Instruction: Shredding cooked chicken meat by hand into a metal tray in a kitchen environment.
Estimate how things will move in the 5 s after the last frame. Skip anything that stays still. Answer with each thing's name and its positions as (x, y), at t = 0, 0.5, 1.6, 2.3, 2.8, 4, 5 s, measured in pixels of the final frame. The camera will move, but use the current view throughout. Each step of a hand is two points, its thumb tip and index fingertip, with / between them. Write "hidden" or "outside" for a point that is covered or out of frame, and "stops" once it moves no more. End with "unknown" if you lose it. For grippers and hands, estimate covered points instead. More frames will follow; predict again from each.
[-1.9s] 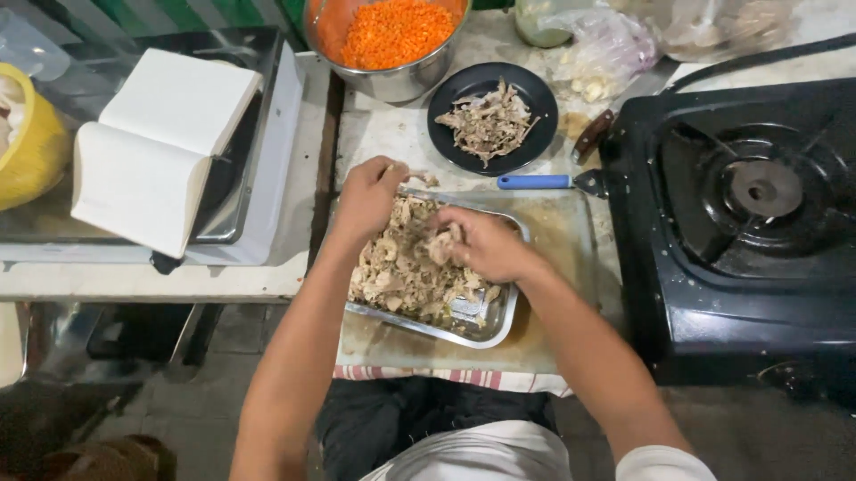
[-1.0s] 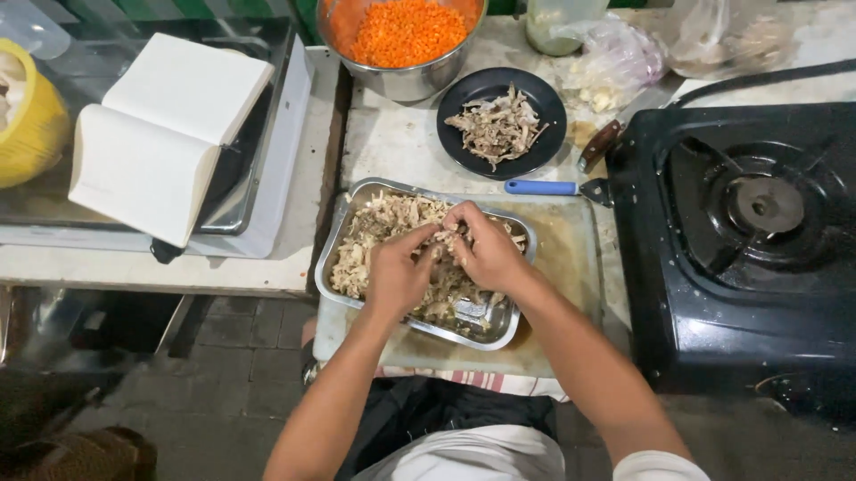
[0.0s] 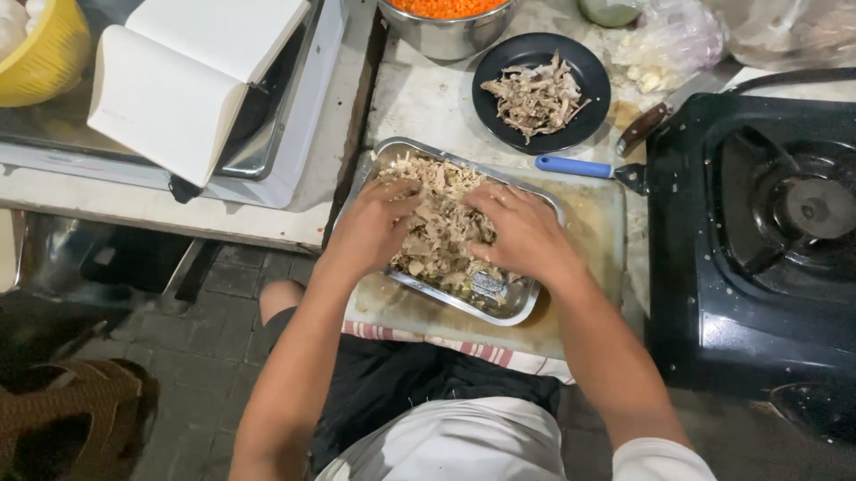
shredded cooked chicken: (439, 227) (433, 225) (447, 243) (446, 229) stops
left hand: (402, 218)/(425, 198) (414, 248)/(406, 202) (400, 227)/(399, 234) (442, 205)/(441, 191) (449, 228)/(458, 204) (422, 198)/(432, 194) (462, 229)/(459, 198)
right hand: (470, 251)/(466, 206) (450, 247)/(434, 203) (396, 187)/(387, 174) (471, 225)/(460, 199) (467, 219)/(466, 210) (465, 215)/(461, 198) (477, 220)/(474, 191)

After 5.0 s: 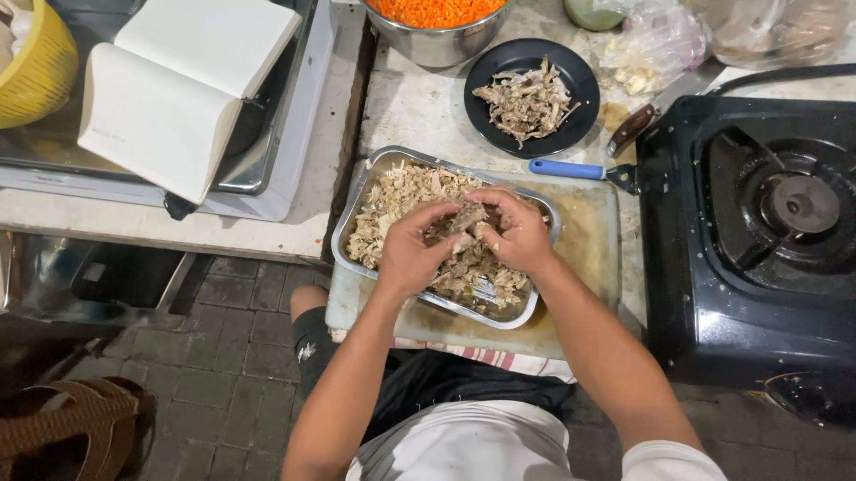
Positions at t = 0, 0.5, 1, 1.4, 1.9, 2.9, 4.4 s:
clump of chicken bone scraps: (461, 220) (444, 219) (455, 224) (430, 224) (415, 231) (434, 229) (433, 232)
left hand: (460, 235)/(456, 204) (431, 222)/(439, 208) (445, 223)/(448, 210) (410, 227)/(423, 214) (388, 225)/(415, 210) (409, 210)/(437, 208) (414, 221)/(427, 213)
right hand: (474, 226)/(470, 197) (462, 226)/(470, 206) (469, 220)/(465, 213) (473, 209)/(467, 206) (474, 229)/(475, 220) (457, 241)/(463, 230) (444, 257)/(449, 244)

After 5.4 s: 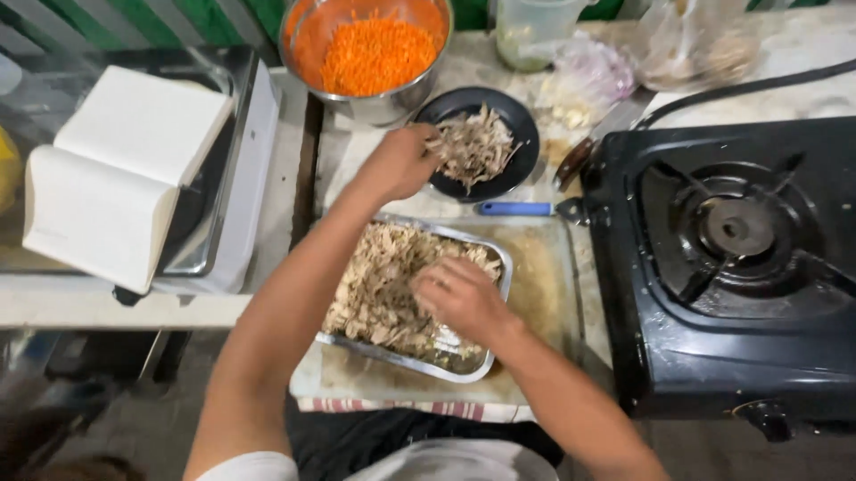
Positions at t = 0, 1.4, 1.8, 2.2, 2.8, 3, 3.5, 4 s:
shredded cooked chicken: (399, 287) (386, 300) (383, 304) (378, 299) (389, 307) (392, 305) (381, 291) (380, 315)
left hand: (442, 152)/(440, 133) (355, 255)/(370, 249) (330, 311)/(341, 275) (319, 288)/(326, 270) (308, 312)/(310, 299) (300, 321)/(312, 292) (357, 319)/(352, 294) (329, 317)/(346, 276)
right hand: (414, 288)/(418, 290) (383, 323)/(376, 293) (357, 306)/(349, 277) (375, 287)/(362, 275) (340, 302)/(324, 272) (346, 280)/(333, 276) (381, 343)/(361, 319) (386, 291)/(379, 277)

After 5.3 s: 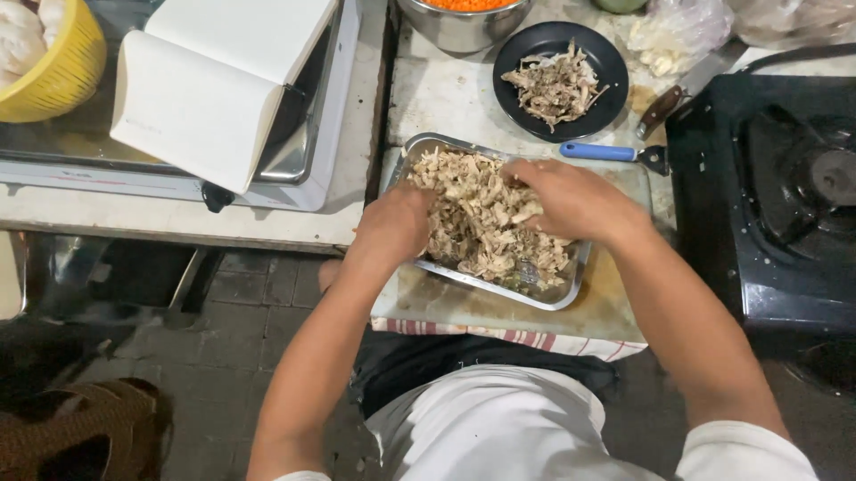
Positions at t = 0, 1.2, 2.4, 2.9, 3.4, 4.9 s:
shredded cooked chicken: (481, 220) (486, 222) (476, 228) (476, 241) (494, 240) (475, 232)
rectangular metal tray: (487, 222) (475, 224) (479, 229) (473, 236) stops
left hand: (421, 222)/(431, 210) (496, 247)/(464, 178) (455, 230)/(449, 163) (454, 244)/(474, 196) (502, 246)/(509, 236) (454, 231)/(459, 222)
right hand: (534, 229)/(511, 181) (523, 253)/(518, 194) (542, 300)/(519, 220) (523, 276)/(505, 217) (531, 231)/(518, 191) (490, 240)/(484, 226)

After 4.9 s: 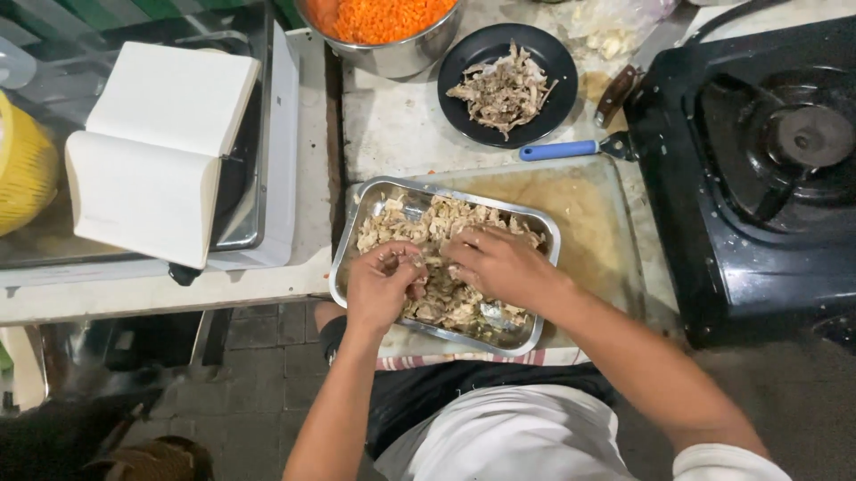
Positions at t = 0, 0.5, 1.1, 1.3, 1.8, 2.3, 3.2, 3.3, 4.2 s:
small chicken bone: (425, 262) (443, 268) (443, 263) (440, 257) (425, 250) (486, 80) hidden hidden hidden
left hand: (415, 267)/(419, 257) (433, 271)/(438, 262) (433, 260)/(435, 290) (420, 253)/(432, 276) (414, 266)/(425, 253) (473, 103)/(484, 78) (414, 269)/(418, 255) (423, 266)/(411, 251) (424, 305)/(424, 304)
right hand: (455, 268)/(447, 254) (466, 269)/(443, 260) (460, 266)/(452, 256) (469, 238)/(468, 236) (486, 257)/(489, 259) (498, 273)/(490, 270) (505, 267)/(474, 230) (508, 268)/(471, 230) (498, 278)/(483, 270)

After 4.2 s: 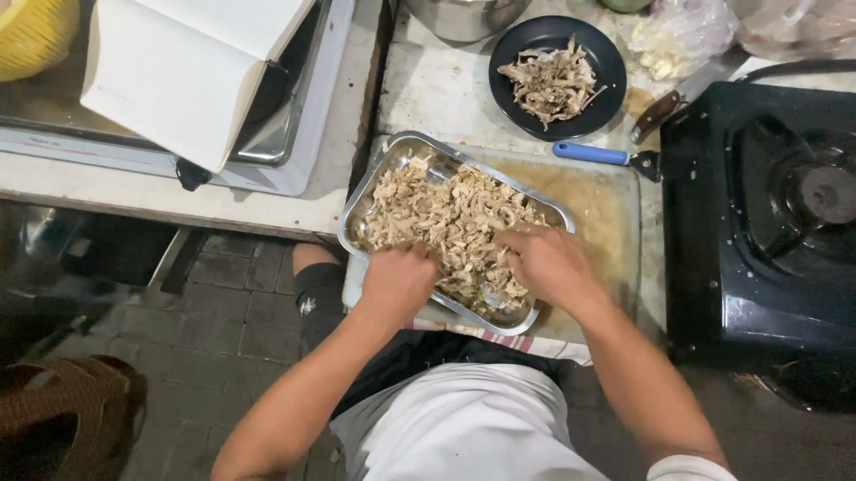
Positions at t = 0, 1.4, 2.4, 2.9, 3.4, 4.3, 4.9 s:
left hand: (427, 270)/(427, 269) (474, 284)/(460, 218) (412, 235)/(423, 175) (434, 278)/(418, 184) (439, 275)/(448, 240) (436, 219)/(440, 216) (458, 270)/(465, 259)
right hand: (510, 258)/(495, 247) (518, 290)/(521, 223) (510, 243)/(496, 211) (501, 309)/(498, 245) (482, 292)/(493, 222) (521, 253)/(495, 223) (533, 216)/(533, 231)

